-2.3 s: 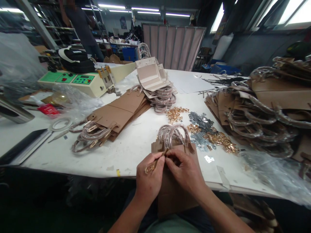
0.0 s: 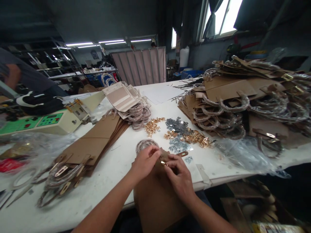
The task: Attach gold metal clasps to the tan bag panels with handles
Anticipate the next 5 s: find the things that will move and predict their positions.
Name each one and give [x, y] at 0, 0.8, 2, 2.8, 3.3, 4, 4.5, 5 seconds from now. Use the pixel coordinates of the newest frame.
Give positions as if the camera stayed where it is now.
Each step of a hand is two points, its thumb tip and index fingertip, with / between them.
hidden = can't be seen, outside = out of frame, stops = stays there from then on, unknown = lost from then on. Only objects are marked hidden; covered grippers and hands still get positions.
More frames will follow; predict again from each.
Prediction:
tan bag panel with handles: [158, 194] [161, 193] [159, 190] [156, 186] [154, 184] [159, 195] stops
gold metal clasp: [163, 163] [170, 160] [168, 166] hidden hidden hidden hidden hidden
gold metal clasp: hidden hidden hidden [173, 133] [170, 134] [156, 183] stops
left hand: [161, 152]/[162, 152] [163, 166]/[158, 159] [164, 170]/[160, 167] unknown
right hand: [167, 166]/[166, 167] [172, 163]/[170, 160] [170, 167]/[169, 160] [176, 134]/[172, 133] [171, 135]/[171, 138] [158, 184]/[161, 186] [159, 185]/[161, 186] [158, 188]/[160, 192]

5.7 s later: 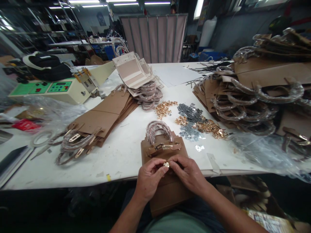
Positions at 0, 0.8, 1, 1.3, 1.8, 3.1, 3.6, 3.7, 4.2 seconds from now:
gold metal clasp: [166, 164] [166, 162] [165, 161] [149, 169] [167, 154] [168, 148] stops
left hand: [167, 167]/[167, 164] [166, 166]/[166, 160] [156, 164]/[150, 157] [149, 164]/[138, 151] [151, 156]/[144, 150] [156, 151]/[163, 146] [156, 150]/[163, 146] [156, 150]/[164, 147] [156, 150]/[163, 149]
right hand: [171, 163]/[169, 168] [169, 166]/[167, 163] [167, 162]/[166, 163] [152, 170]/[151, 170] [169, 157]/[166, 154] [173, 150]/[168, 149] [172, 150]/[169, 150] [172, 150]/[169, 151] [168, 152]/[169, 152]

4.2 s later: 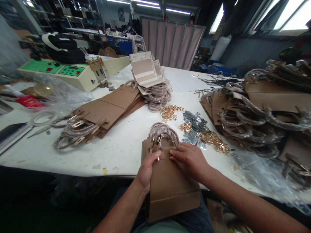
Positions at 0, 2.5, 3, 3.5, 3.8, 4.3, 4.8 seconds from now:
tan bag panel with handles: [172, 175] [149, 62] [137, 66] [143, 67] stops
tan bag panel with handles: hidden hidden hidden hidden [168, 165] [170, 172] [165, 182]
gold metal clasp: hidden hidden hidden hidden [207, 138] [195, 148] [173, 157]
right hand: [172, 157]/[172, 157] [160, 49]/[161, 40] [148, 85]/[150, 81] [206, 136]/[202, 135] [210, 142]/[204, 139] [198, 146]/[195, 143] [175, 155]/[173, 152]

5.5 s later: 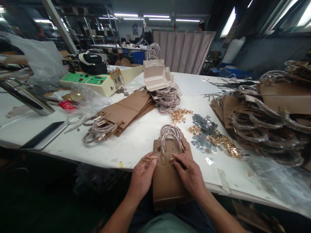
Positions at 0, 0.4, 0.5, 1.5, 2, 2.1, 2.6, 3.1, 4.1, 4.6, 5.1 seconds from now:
tan bag panel with handles: [171, 173] [171, 174] [171, 175] [172, 177] [170, 175] [170, 174] [176, 170] [177, 169] [176, 173] stops
gold metal clasp: [172, 160] [167, 165] [164, 168] [163, 165] [163, 164] [162, 165] [162, 164] [162, 158] [164, 163] stops
gold metal clasp: hidden hidden hidden hidden hidden hidden hidden [211, 147] [189, 160] hidden hidden
left hand: [155, 160]/[158, 159] [155, 163]/[157, 161] [155, 163]/[156, 161] [158, 168]/[160, 166] [159, 169]/[162, 167] [159, 169]/[161, 167] [162, 156]/[156, 150] [166, 158]/[164, 154] [190, 152]/[187, 153] [209, 150]/[207, 153] unknown
right hand: [176, 162]/[171, 156] [171, 166]/[168, 167] [167, 169]/[167, 171] [168, 170]/[164, 166] [167, 167]/[164, 163] [166, 166]/[164, 160] [208, 153]/[206, 153] [210, 149]/[210, 149] [191, 164]/[190, 162] [192, 162]/[188, 158] [191, 159]/[186, 157]

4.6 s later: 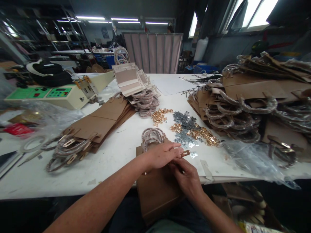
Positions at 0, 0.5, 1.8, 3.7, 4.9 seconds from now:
tan bag panel with handles: [159, 182] [159, 183] [163, 182] [157, 169] [159, 178]
gold metal clasp: hidden hidden hidden [181, 127] [159, 176]
right hand: [173, 165]/[169, 161] [172, 162]/[168, 161] [178, 165]/[174, 161] [182, 127]/[181, 127] [164, 181]/[160, 176]

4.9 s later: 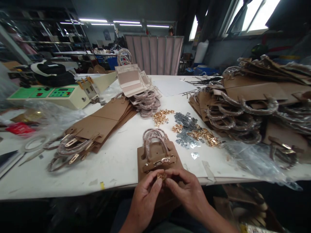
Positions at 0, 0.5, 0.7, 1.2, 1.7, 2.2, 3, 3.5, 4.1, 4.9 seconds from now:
gold metal clasp: [146, 165] [146, 165] [146, 165] [146, 165] [146, 165] [146, 165] [146, 165] [146, 165] [147, 168] [149, 173]
gold metal clasp: [161, 176] [165, 191] [168, 198] [165, 187] [164, 187] [166, 189] [164, 187] [161, 177] [146, 194] [169, 166]
right hand: [167, 180]/[163, 176] [171, 194]/[165, 193] [171, 204]/[167, 203] [170, 188]/[172, 193] [166, 190]/[170, 195] [171, 186]/[169, 187] [168, 190]/[164, 184] [162, 180]/[165, 183] [146, 195]/[146, 194] [170, 169]/[167, 167]

